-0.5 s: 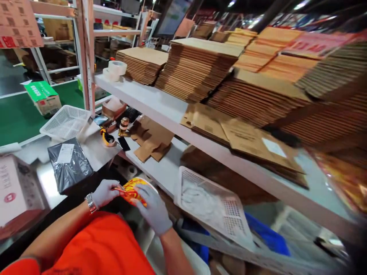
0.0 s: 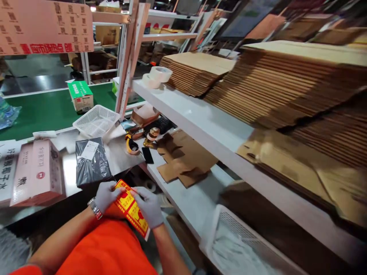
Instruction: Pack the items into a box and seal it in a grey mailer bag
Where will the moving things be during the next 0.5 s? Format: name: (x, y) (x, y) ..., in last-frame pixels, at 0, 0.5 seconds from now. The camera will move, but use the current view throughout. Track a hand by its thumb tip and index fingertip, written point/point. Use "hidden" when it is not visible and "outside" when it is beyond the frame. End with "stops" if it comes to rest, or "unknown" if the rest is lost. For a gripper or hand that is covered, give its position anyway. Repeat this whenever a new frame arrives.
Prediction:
yellow sticker sheet: (133, 210) (72, 208)
red and yellow fragile sticker: (123, 196) (99, 169)
right hand: (132, 191)/(128, 191) (104, 167)/(104, 167)

